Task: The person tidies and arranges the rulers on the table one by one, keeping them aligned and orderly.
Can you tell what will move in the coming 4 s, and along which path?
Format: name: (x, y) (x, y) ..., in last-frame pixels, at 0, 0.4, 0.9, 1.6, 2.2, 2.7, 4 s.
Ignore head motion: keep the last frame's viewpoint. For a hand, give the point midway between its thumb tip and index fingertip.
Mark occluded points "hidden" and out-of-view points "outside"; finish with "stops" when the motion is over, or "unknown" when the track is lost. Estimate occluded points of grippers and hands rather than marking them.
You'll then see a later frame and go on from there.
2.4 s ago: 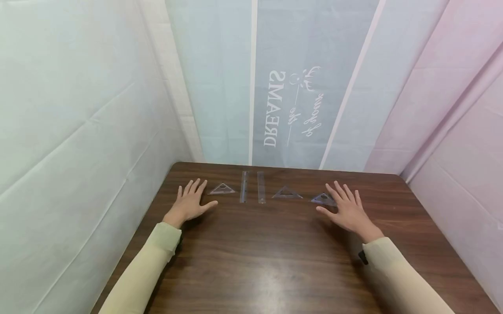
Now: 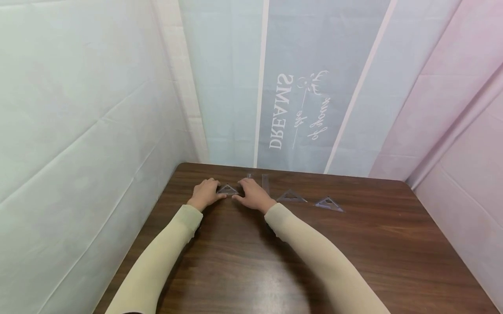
clear pinkish triangle ruler: (228, 190) (227, 190) (228, 188) (228, 189) (227, 193) (227, 206) (217, 235)
left hand: (225, 192) (225, 194) (225, 192) (225, 193) (223, 196) (222, 208) (211, 238)
right hand: (238, 191) (237, 195) (236, 194) (237, 195) (238, 196) (239, 209) (233, 243)

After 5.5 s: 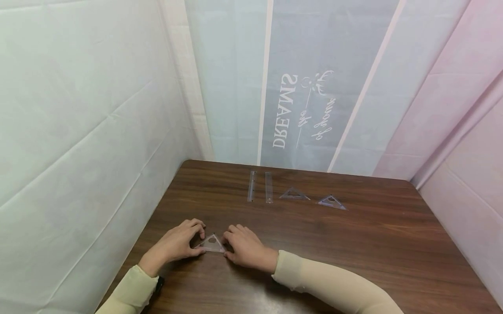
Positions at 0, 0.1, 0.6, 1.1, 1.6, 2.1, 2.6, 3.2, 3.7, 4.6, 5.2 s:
left hand: (205, 249) (205, 248) (211, 236) (234, 222) (258, 209) (274, 198) (287, 196) (293, 196) stops
right hand: (226, 253) (226, 253) (230, 249) (251, 232) (275, 219) (293, 207) (303, 198) stops

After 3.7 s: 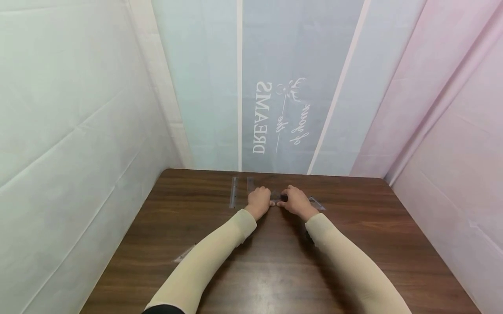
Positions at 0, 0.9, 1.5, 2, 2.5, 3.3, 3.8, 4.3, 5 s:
clear grey triangle ruler: (276, 198) (275, 201) (273, 197) (273, 194) (267, 203) (251, 217) (244, 228) (237, 239) (232, 256)
left hand: (275, 203) (274, 203) (273, 202) (273, 197) (266, 205) (249, 218) (241, 230) (234, 240) (230, 254)
right hand: (284, 200) (283, 203) (283, 201) (284, 198) (278, 207) (264, 221) (258, 231) (251, 242) (246, 257)

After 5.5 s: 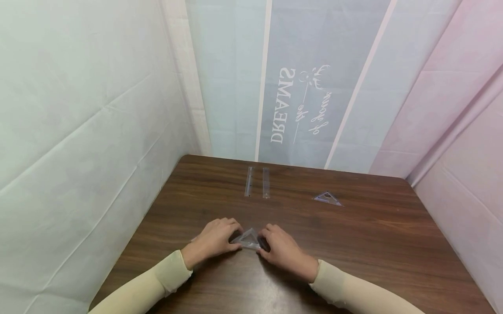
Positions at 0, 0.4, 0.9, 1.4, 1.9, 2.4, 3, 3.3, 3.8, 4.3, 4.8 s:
left hand: (244, 243) (244, 245) (244, 244) (244, 244) (247, 239) (265, 229) (289, 214) (297, 209) (306, 203) (317, 198) (324, 193)
right hand: (262, 248) (262, 249) (262, 249) (262, 248) (262, 247) (274, 237) (300, 223) (311, 219) (324, 210) (336, 202) (340, 197)

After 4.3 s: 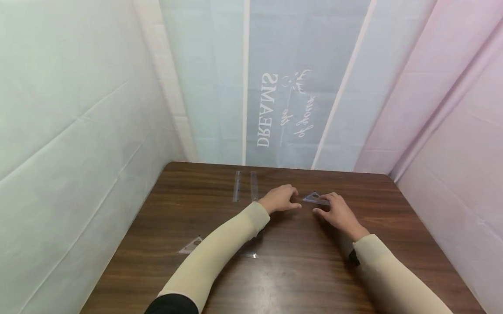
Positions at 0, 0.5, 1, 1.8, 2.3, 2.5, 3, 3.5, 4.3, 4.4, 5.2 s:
clear blue triangle ruler: (314, 199) (314, 199) (314, 196) (313, 198) (314, 200) (313, 200) (314, 200) (313, 199) (313, 200) (312, 200) (297, 200)
left hand: (303, 202) (310, 196) (312, 197) (312, 203) (313, 204) (313, 204) (314, 203) (313, 201) (312, 200) (311, 201) (296, 201)
right hand: (322, 206) (327, 199) (326, 200) (325, 204) (327, 207) (327, 207) (328, 206) (327, 204) (326, 206) (326, 206) (310, 206)

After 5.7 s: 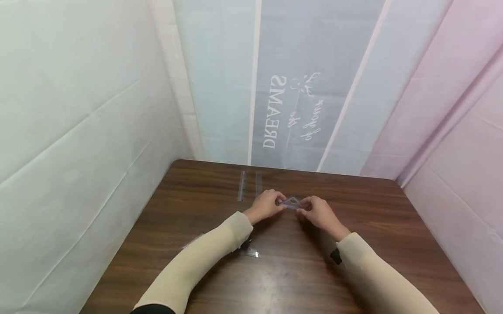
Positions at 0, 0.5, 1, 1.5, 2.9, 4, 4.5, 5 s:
clear blue triangle ruler: (292, 203) (288, 208) (285, 218) (281, 229) (282, 253) (283, 254) (284, 253) (276, 255)
left hand: (290, 206) (286, 210) (283, 221) (279, 232) (278, 258) (279, 258) (280, 257) (273, 237)
right hand: (304, 210) (300, 213) (298, 224) (293, 236) (294, 262) (297, 262) (295, 259) (288, 246)

